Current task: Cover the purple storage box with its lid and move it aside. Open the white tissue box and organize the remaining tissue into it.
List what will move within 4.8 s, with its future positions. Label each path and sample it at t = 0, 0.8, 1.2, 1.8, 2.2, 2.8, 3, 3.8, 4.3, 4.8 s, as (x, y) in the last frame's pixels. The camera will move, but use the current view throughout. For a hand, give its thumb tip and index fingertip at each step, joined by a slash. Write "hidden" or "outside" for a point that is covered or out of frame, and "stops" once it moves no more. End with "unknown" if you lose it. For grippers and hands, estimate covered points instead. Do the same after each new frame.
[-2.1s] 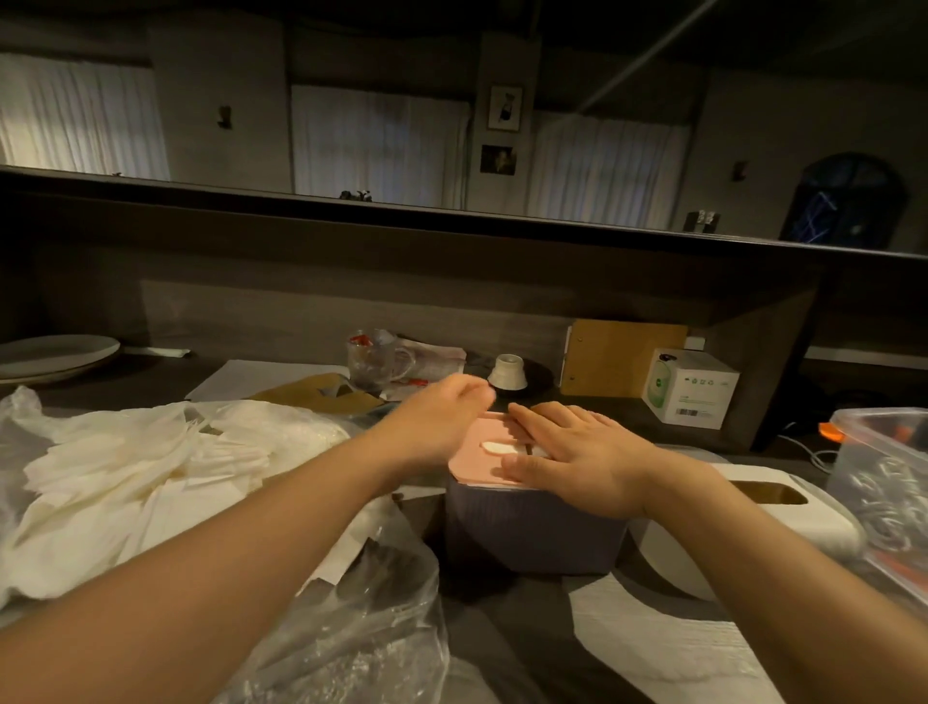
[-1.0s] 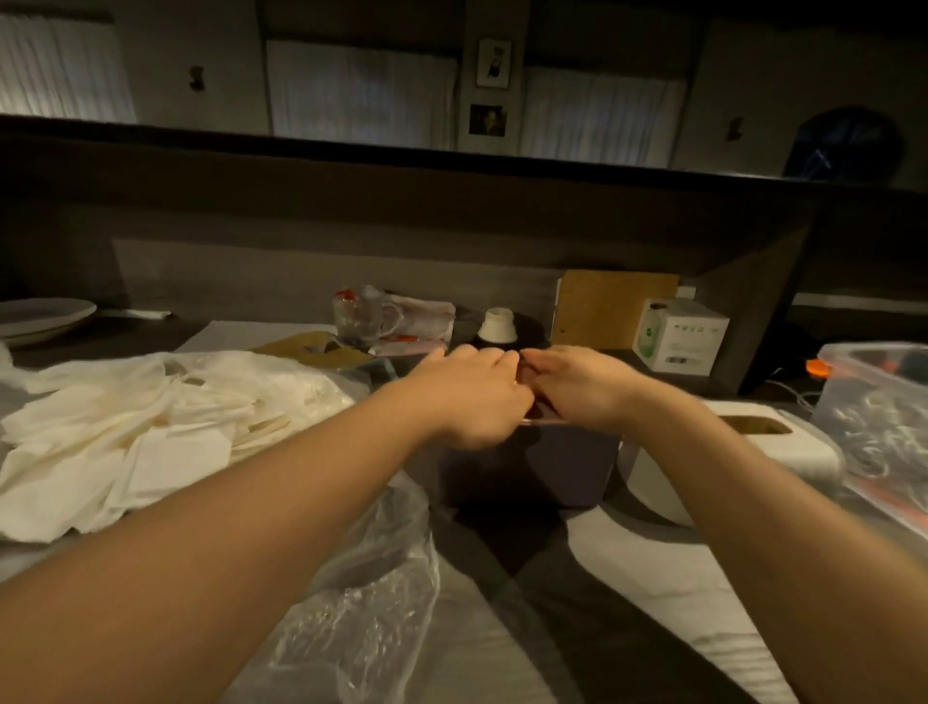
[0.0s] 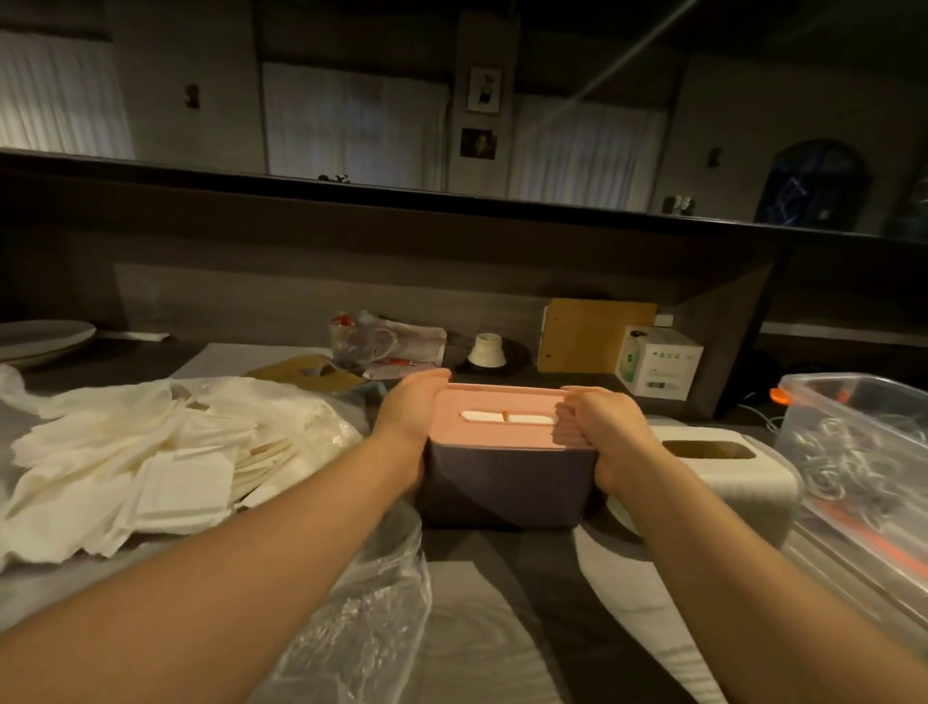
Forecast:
purple storage box with pink lid: (508, 459) (490, 447) (483, 399) (480, 374) stops
white ribbed tissue box cover: (710, 482) (710, 482) (710, 482) (710, 482) (710, 482) (710, 482) (710, 482) (683, 473) (639, 450) (639, 450)
white oval base plate with two holes: (648, 418) (648, 418) (648, 418) (648, 418) (648, 418) (669, 419) (671, 421) (538, 521) (483, 518) (450, 523)
left hand: (451, 376)/(454, 372) (481, 441)/(445, 392) (440, 407)/(421, 411) (450, 403)/(450, 414) (487, 427)/(493, 430) (594, 486)/(584, 450) (578, 473)/(564, 441) (492, 540)/(439, 534) (367, 494)/(358, 506) (181, 445)/(188, 439)
right hand: (561, 397)/(561, 390) (557, 413)/(580, 388) (520, 422)/(546, 403) (489, 425)/(506, 389) (489, 455)/(494, 417) (571, 439)/(570, 423) (583, 426)/(576, 417) (608, 463)/(624, 420) (450, 493)/(448, 475) (309, 491)/(339, 479)

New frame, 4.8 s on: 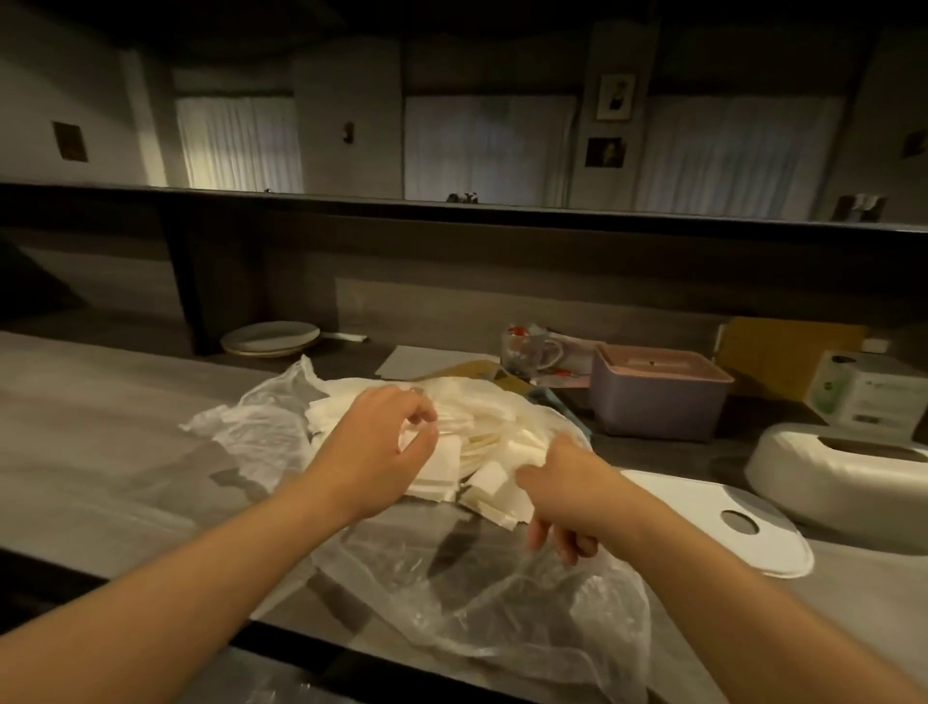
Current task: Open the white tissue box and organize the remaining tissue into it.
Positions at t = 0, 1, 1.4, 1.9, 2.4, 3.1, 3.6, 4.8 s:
stack of folded white tissues: hidden hidden hidden hidden (578, 465) (577, 432) (555, 445) (498, 416)
left hand: (435, 423)/(439, 420) (514, 434)/(515, 420) (550, 419)/(558, 422) (540, 434)/(528, 395) (556, 419)/(557, 402) (512, 359)/(561, 414) (563, 395)/(604, 425) (497, 363)/(534, 389)
right hand: (532, 474)/(544, 469) (571, 451)/(589, 410) (565, 444)/(551, 436) (558, 487)/(573, 433) (605, 475)/(567, 438) (589, 413)/(576, 396) (568, 429)/(565, 381) (561, 490)/(542, 458)

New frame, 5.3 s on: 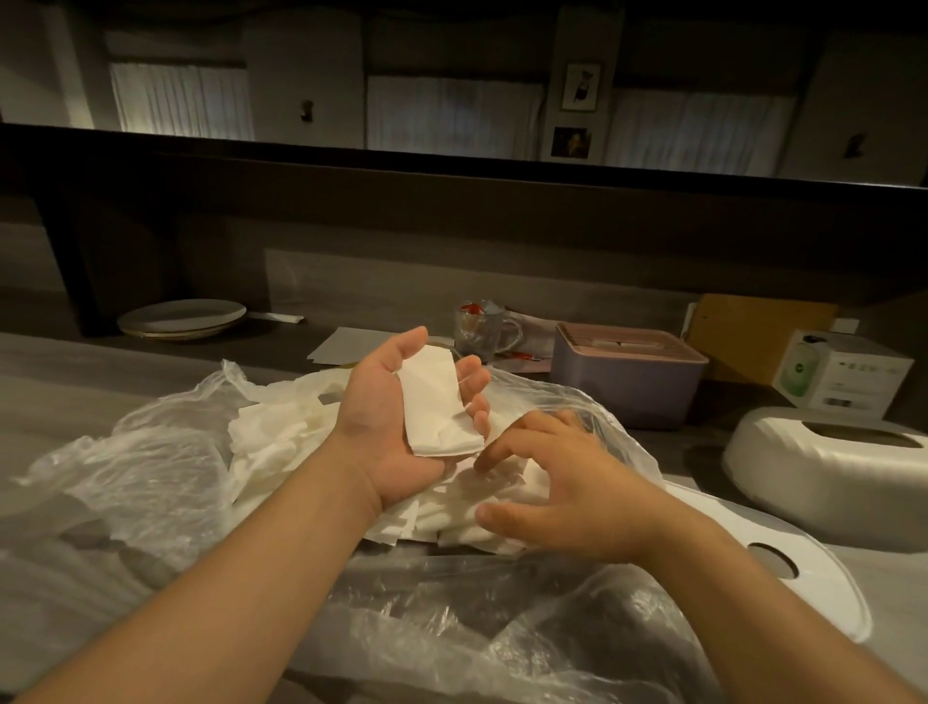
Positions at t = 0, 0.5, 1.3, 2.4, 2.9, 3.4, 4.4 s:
stack of folded white tissues: (436, 402) (434, 396) (411, 380) (424, 389) (422, 386) (464, 422) (482, 431)
left hand: (437, 335)/(482, 361) (430, 332)/(478, 356) (395, 319)/(446, 330) (422, 329)/(466, 343) (425, 333)/(459, 347) (480, 357)/(519, 383) (464, 355)/(533, 385)
right hand: (469, 505)/(470, 465) (482, 464)/(457, 451) (533, 435)/(520, 430) (525, 488)/(464, 449) (523, 408)/(515, 398) (570, 373)/(550, 376) (562, 380)/(542, 371)

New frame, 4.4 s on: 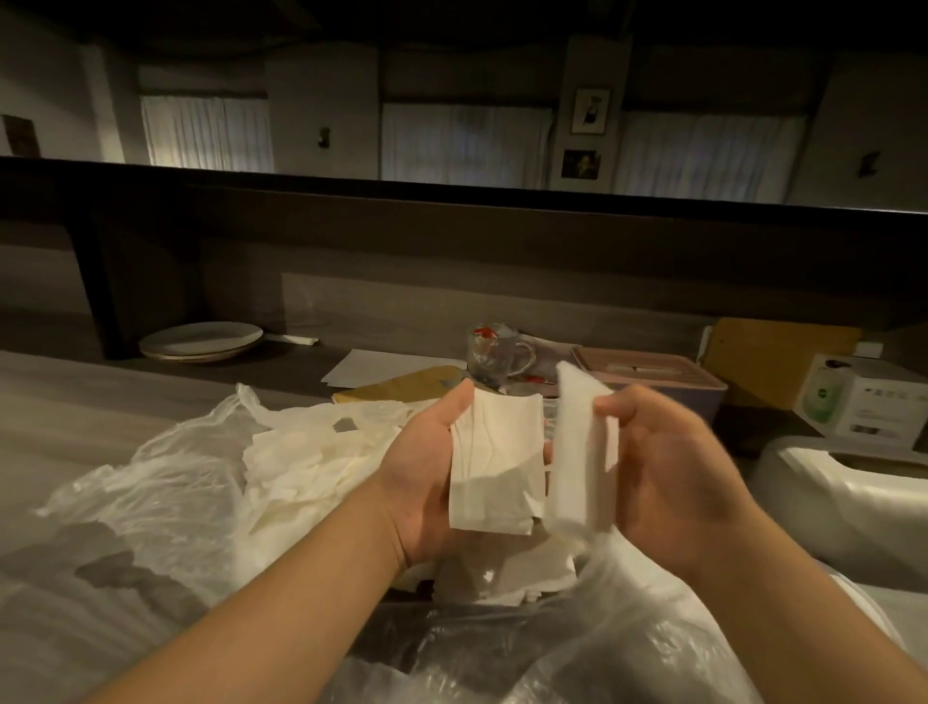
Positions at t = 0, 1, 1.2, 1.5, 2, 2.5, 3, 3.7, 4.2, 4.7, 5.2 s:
stack of folded white tissues: (496, 460) (472, 439) (482, 440) (466, 432) (447, 431) (447, 433) (447, 432) (510, 485) (504, 482) (506, 495) (505, 497)
left hand: (477, 382)/(548, 412) (468, 368)/(505, 387) (442, 359)/(501, 384) (472, 371)/(504, 384) (447, 371)/(484, 382) (449, 375)/(485, 384) (445, 375)/(482, 385) (517, 390)/(579, 444) (552, 450)/(586, 446) (546, 484)/(577, 483) (554, 473)/(590, 476)
right hand: (578, 411)/(557, 400) (527, 413)/(547, 405) (459, 489)/(500, 421) (522, 419)/(521, 425) (500, 582)/(469, 508) (487, 513)/(481, 513) (515, 478)/(496, 487) (545, 414)/(527, 431) (517, 440)/(522, 410) (517, 443)/(514, 416) (526, 439)/(530, 427)

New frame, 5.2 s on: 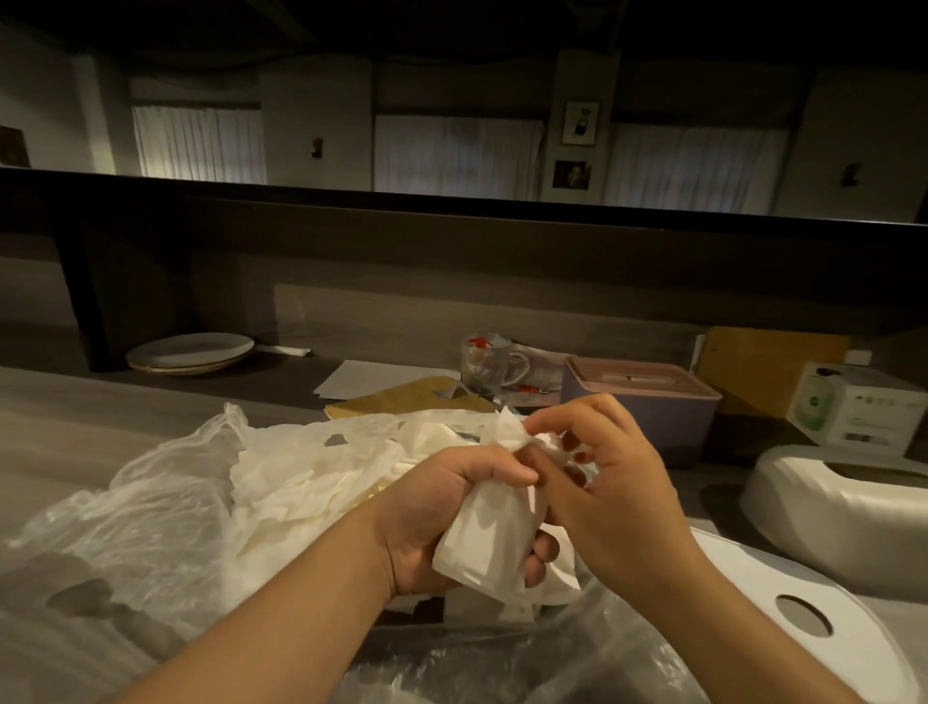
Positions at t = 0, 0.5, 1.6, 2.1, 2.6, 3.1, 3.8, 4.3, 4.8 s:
stack of folded white tissues: (496, 511) (505, 508) (509, 508) (484, 475) (482, 473) (484, 476) (480, 454) (448, 450) (445, 451)
left hand: (544, 486)/(581, 489) (552, 494)/(586, 506) (528, 407)/(574, 468) (501, 415)/(543, 435) (501, 400)/(548, 444) (511, 409)/(550, 444) (505, 393)/(536, 406) (470, 391)/(482, 396) (461, 394)/(484, 406)
right hand: (517, 451)/(521, 440) (544, 422)/(548, 408) (526, 434)/(529, 408) (465, 538)/(478, 472) (493, 477)/(492, 461) (481, 508)/(480, 508) (481, 462)/(518, 430) (508, 457)/(515, 471) (467, 629)/(459, 537)

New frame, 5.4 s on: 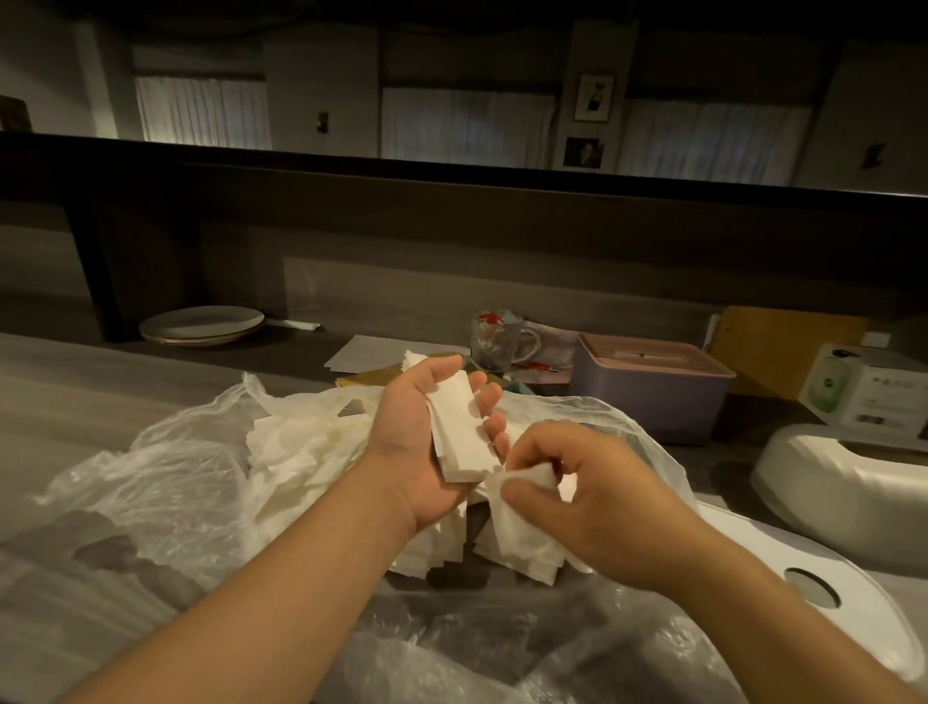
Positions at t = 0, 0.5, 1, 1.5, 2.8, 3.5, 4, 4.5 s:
stack of folded white tissues: (458, 421) (469, 421) (499, 454) (516, 457) (474, 432) (469, 432) (513, 443) (515, 462)
left hand: (473, 366)/(498, 377) (485, 365)/(512, 373) (519, 382)/(551, 407) (529, 357)/(580, 412) (507, 378)/(530, 385) (498, 397)/(522, 398) (509, 378)/(557, 406) (553, 406)/(585, 430)
right hand: (496, 484)/(500, 481) (538, 415)/(547, 420) (525, 416)/(524, 428) (557, 393)/(547, 412) (534, 410)/(525, 426) (572, 482)/(561, 484) (536, 415)/(516, 407) (529, 423)/(526, 419)

